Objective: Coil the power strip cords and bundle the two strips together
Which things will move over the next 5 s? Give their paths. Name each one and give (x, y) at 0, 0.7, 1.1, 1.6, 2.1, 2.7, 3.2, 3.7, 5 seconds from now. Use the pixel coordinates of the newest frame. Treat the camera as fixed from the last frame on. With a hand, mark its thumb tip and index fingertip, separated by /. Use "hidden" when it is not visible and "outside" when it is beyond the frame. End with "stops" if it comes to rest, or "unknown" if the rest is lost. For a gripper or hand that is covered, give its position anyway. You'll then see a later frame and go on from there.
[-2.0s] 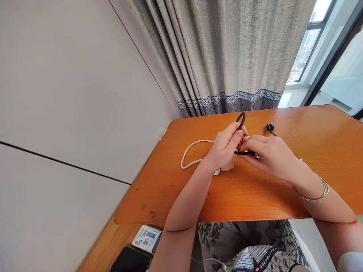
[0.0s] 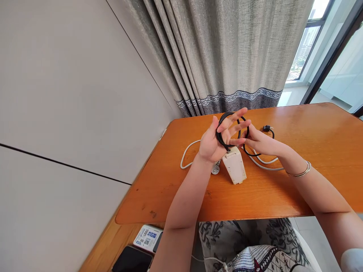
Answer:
cream power strip with black cord: (234, 164) (226, 156) (233, 167) (239, 179) (235, 177) (233, 177) (233, 167) (224, 157) (231, 181)
left hand: (216, 106)/(221, 130) (206, 107)/(212, 132) (237, 132)/(235, 145) (241, 124)/(236, 148) (233, 122)/(233, 140) (233, 115)/(229, 141) (192, 109)/(203, 129) (195, 105)/(211, 129) (259, 160)/(243, 170)
right hand: (241, 138)/(235, 125) (239, 152)/(240, 153) (242, 163)/(240, 161) (248, 134)/(241, 124) (254, 132)/(241, 125) (253, 129)/(247, 128) (242, 136)/(234, 128) (249, 155)/(235, 142) (248, 159)/(254, 143)

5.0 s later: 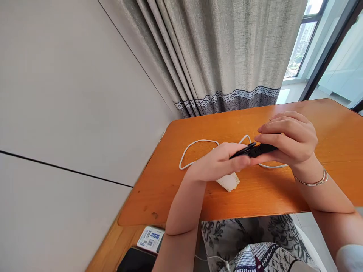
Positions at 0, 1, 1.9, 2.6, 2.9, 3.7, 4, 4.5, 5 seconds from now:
cream power strip with black cord: (229, 180) (231, 161) (246, 120) (251, 122) (245, 125) (250, 122) (248, 123) (246, 124) (244, 125)
left hand: (256, 157)/(242, 168) (170, 97)/(184, 124) (223, 110)/(225, 133) (244, 127)/(240, 123) (242, 130)/(240, 126) (240, 125)/(242, 125) (235, 125)/(237, 123) (235, 123)/(237, 124) (234, 126)/(234, 129)
right hand: (246, 157)/(252, 141) (238, 170)/(216, 140) (249, 110)/(238, 115) (245, 116)/(243, 119) (240, 124)/(240, 125) (245, 120)/(246, 121) (245, 121)/(244, 123) (242, 124)/(240, 124) (240, 126)/(240, 129)

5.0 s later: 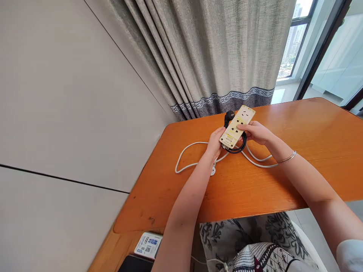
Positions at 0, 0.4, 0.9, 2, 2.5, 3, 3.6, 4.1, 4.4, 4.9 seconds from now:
cream power strip with black cord: (238, 127) (236, 130) (234, 131) (286, 109) (291, 111) (296, 114) (296, 114) (296, 114) stops
left hand: (228, 127)/(228, 130) (226, 126)/(229, 125) (226, 127)/(231, 128) (228, 130)/(231, 130) (231, 133)/(234, 133) (233, 134)/(236, 134) stops
right hand: (234, 127)/(234, 130) (234, 132)/(231, 132) (231, 133)/(232, 131) (285, 109)/(287, 106) unknown

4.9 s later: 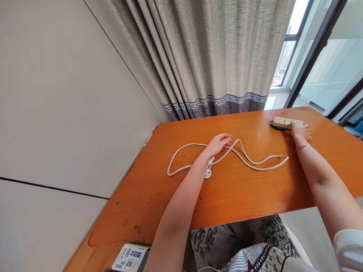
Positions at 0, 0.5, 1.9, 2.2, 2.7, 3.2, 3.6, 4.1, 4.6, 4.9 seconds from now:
white and blue power strip with white cord: (209, 165) (209, 165) (209, 165) (209, 165) (209, 165) (203, 164) (197, 166) (199, 161) (220, 152) (210, 144)
left hand: (230, 138)/(233, 138) (231, 140)/(234, 140) (233, 140)/(234, 140) (232, 139)/(234, 139) (232, 137)/(232, 144) (212, 131)/(212, 130) (201, 134)/(201, 134) (201, 127)/(206, 133) (191, 111)/(195, 126) (168, 106)/(182, 115)
right hand: (292, 123)/(303, 126) (292, 123)/(302, 126) (277, 128)/(278, 129) (288, 125)/(286, 123) (231, 135)/(225, 128) (235, 143)/(232, 137) (229, 158)/(228, 151) (238, 127)/(235, 129) (235, 133)/(233, 132) (240, 129)/(237, 129)

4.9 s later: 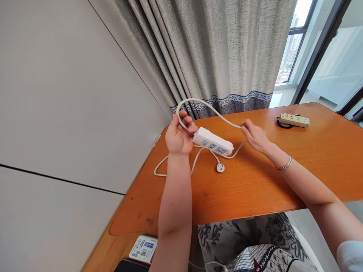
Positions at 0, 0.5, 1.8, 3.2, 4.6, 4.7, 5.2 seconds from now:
white and blue power strip with white cord: (213, 143) (217, 146) (232, 176) (219, 143) (201, 142) (194, 144) (222, 161)
left hand: (172, 107)/(185, 116) (223, 125)/(225, 131) (226, 125)/(225, 142) (182, 117)/(197, 127) (192, 125)/(193, 113) (179, 118)/(180, 104) (225, 129)/(226, 137)
right hand: (242, 127)/(239, 128) (233, 141)/(230, 140) (245, 123)/(243, 134) (236, 137)/(231, 122) (222, 177)/(217, 173) (224, 176)/(218, 174) (281, 117)/(264, 117)

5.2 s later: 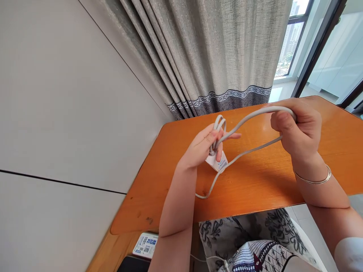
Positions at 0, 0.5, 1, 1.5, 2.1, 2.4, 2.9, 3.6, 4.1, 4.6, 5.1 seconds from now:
white and blue power strip with white cord: (217, 160) (231, 172) (233, 175) (231, 172) (213, 153) (205, 144) (201, 126) (224, 184) (219, 184) (236, 182) (206, 153)
left hand: (219, 127)/(222, 135) (213, 123)/(217, 142) (206, 116)/(214, 138) (198, 114)/(207, 137) (152, 111)/(172, 124) (155, 109)/(177, 124) (216, 128)/(215, 129) (228, 128)/(230, 149) (234, 134)/(233, 150) (219, 120)/(223, 143) (179, 126)/(194, 115)
right hand: (276, 113)/(259, 114) (244, 112)/(232, 116) (234, 124)/(233, 131) (236, 121)/(238, 133) (227, 147)/(220, 129) (223, 149)/(212, 138) (229, 155)/(219, 144) (231, 140)/(231, 137) (231, 138)/(237, 147) (233, 124)/(222, 130) (228, 155)/(219, 147)

